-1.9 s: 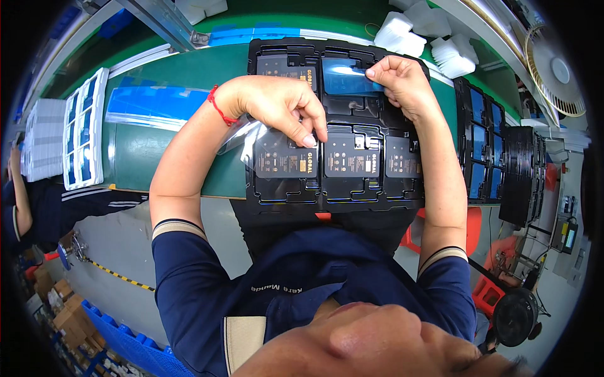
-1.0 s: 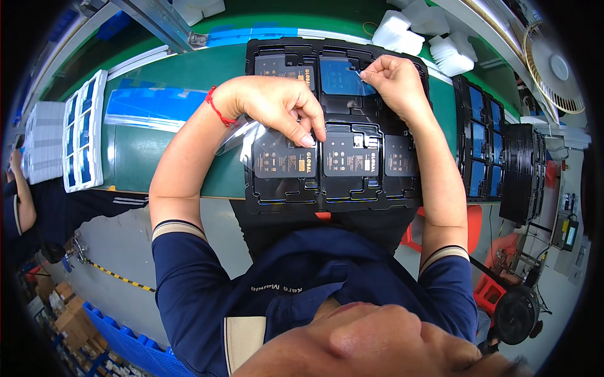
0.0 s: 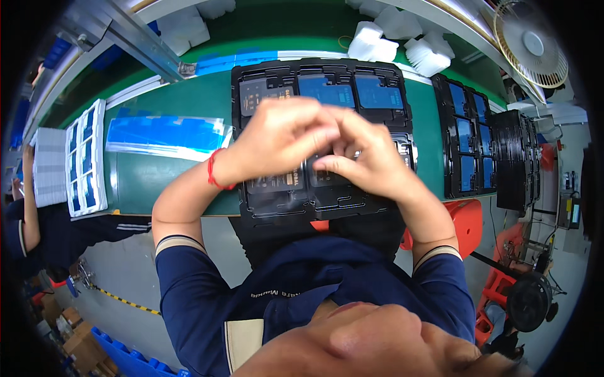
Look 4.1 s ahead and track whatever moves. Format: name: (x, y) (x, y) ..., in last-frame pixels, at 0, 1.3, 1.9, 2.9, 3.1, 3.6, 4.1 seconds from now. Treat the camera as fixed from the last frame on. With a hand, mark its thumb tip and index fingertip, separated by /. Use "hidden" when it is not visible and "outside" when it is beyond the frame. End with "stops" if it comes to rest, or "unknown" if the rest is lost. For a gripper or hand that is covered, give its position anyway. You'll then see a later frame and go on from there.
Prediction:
blue protective film: hidden (227, 54) (269, 50) (291, 72) (303, 73) (304, 78) (298, 77)
blue protective film: hidden hidden hidden hidden (229, 33) (271, 40) (261, 40)
clear backing strip: (229, 138) (262, 49) (290, 45) (287, 62) (247, 40) (273, 52) (263, 53)
left hand: (330, 135)/(329, 126) (231, 60)/(222, 46) (264, 54)/(265, 49) (281, 62)/(296, 44) (249, 46)/(257, 28) (299, 82)/(296, 64) (279, 67)/(277, 59)
right hand: (318, 162)/(317, 120) (434, 187)/(436, 189) (459, 106)/(462, 97) (322, 90)/(317, 82) (329, 87)/(326, 81) (321, 86)/(330, 39) (325, 76)/(329, 74)

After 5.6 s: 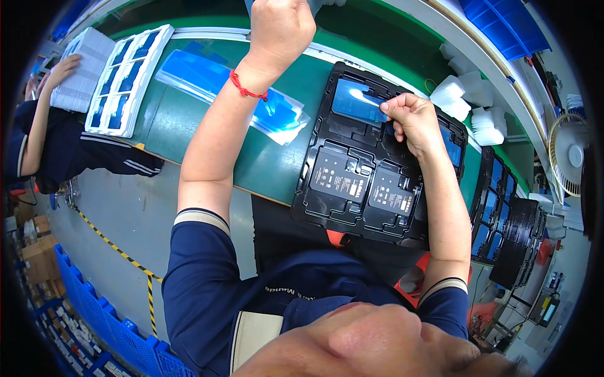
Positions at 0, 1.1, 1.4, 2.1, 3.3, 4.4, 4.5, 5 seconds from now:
blue protective film: (314, 6) (314, 8) (315, 10) (320, 10) (393, 89) (396, 85) (397, 84) (457, 143)
clear backing strip: hidden hidden hidden (256, 2) (362, 55) (353, 115) (343, 124) (321, 131)
left hand: outside outside outside outside (383, 95)/(416, 52) (384, 77)/(349, 80) (384, 85)/(360, 93) (375, 113)/(383, 98)
right hand: (382, 106)/(387, 109) (380, 105)/(385, 108) (380, 106)/(383, 109) (378, 111)/(381, 107) (405, 106)/(405, 97) (417, 102)/(421, 82) (420, 97)/(419, 89) (480, 156)/(483, 158)

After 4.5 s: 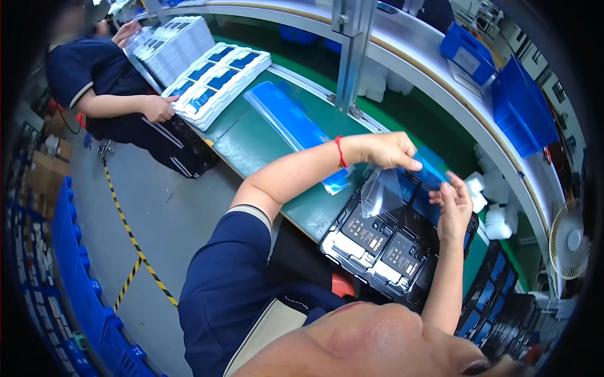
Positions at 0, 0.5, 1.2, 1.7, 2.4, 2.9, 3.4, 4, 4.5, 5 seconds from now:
blue protective film: (429, 170) (466, 226) (428, 278) (426, 278) (425, 278) (421, 276) (428, 274) stops
clear backing strip: (381, 190) (363, 192) (363, 200) (361, 207) (361, 206) (365, 205) (420, 179) (428, 354) hidden hidden
left hand: (420, 168)/(401, 170) (408, 189)/(416, 180) (402, 190)/(409, 180) (401, 189)/(410, 179) (400, 189)/(408, 179) (400, 189)/(409, 181) (412, 234)/(436, 230) (382, 179)/(386, 152) (328, 155)/(314, 132) (322, 131)/(318, 127)
right hand: (444, 182)/(445, 176) (483, 237)/(485, 240) (443, 288)/(444, 294) (442, 288)/(443, 294) (441, 289)/(441, 292) (436, 289)/(439, 290) (380, 271)/(429, 236) (438, 359)/(442, 353) (417, 330)/(419, 330) (412, 322)/(418, 319)

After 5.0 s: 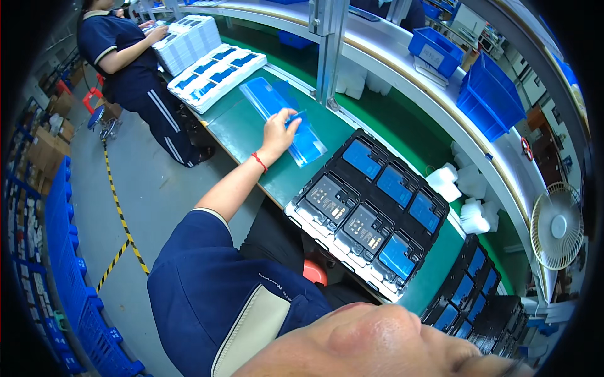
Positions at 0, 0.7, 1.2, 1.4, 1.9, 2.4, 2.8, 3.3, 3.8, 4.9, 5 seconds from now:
clear strip with blue films: (300, 135) (367, 124) (405, 152) (398, 146) (365, 98) (398, 142) (396, 137) (396, 137) (391, 125) (392, 119) (393, 119)
blue protective film: hidden hidden (410, 160) (398, 157) (420, 170) (402, 165) (401, 167) (402, 167) (408, 160) (392, 163) (392, 163)
left hand: (300, 119)/(297, 116) (383, 118)/(370, 119) (397, 135)/(399, 128) (401, 143)/(411, 137) (367, 107)/(376, 106) (391, 160)/(387, 159) (392, 152)/(388, 155) (388, 149)/(392, 149) (388, 129)/(402, 105) (384, 108)/(392, 91) (385, 108)/(392, 90)
right hand: (389, 323)/(395, 321) (402, 234)/(404, 223) (423, 170)/(426, 168) (399, 175)/(401, 170) (421, 175)/(433, 166) (401, 174)/(428, 158) (414, 174)/(416, 177) (419, 174)/(419, 177) (421, 175)/(422, 177) (402, 172)/(405, 173) (402, 172)/(407, 173)

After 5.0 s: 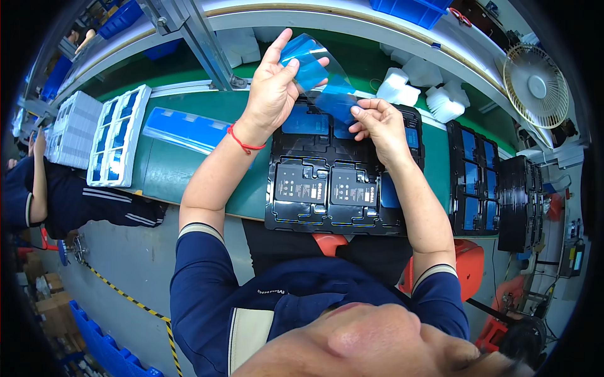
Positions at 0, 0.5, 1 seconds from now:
clear strip with blue films: (311, 61) (336, 85) (345, 97)
blue protective film: (337, 104) (340, 131) (341, 132)
left hand: (296, 56)/(291, 32) (335, 108)/(342, 57) (338, 111)/(341, 110)
right hand: (353, 108)/(357, 105) (361, 107)/(383, 72) (359, 114)/(360, 104)

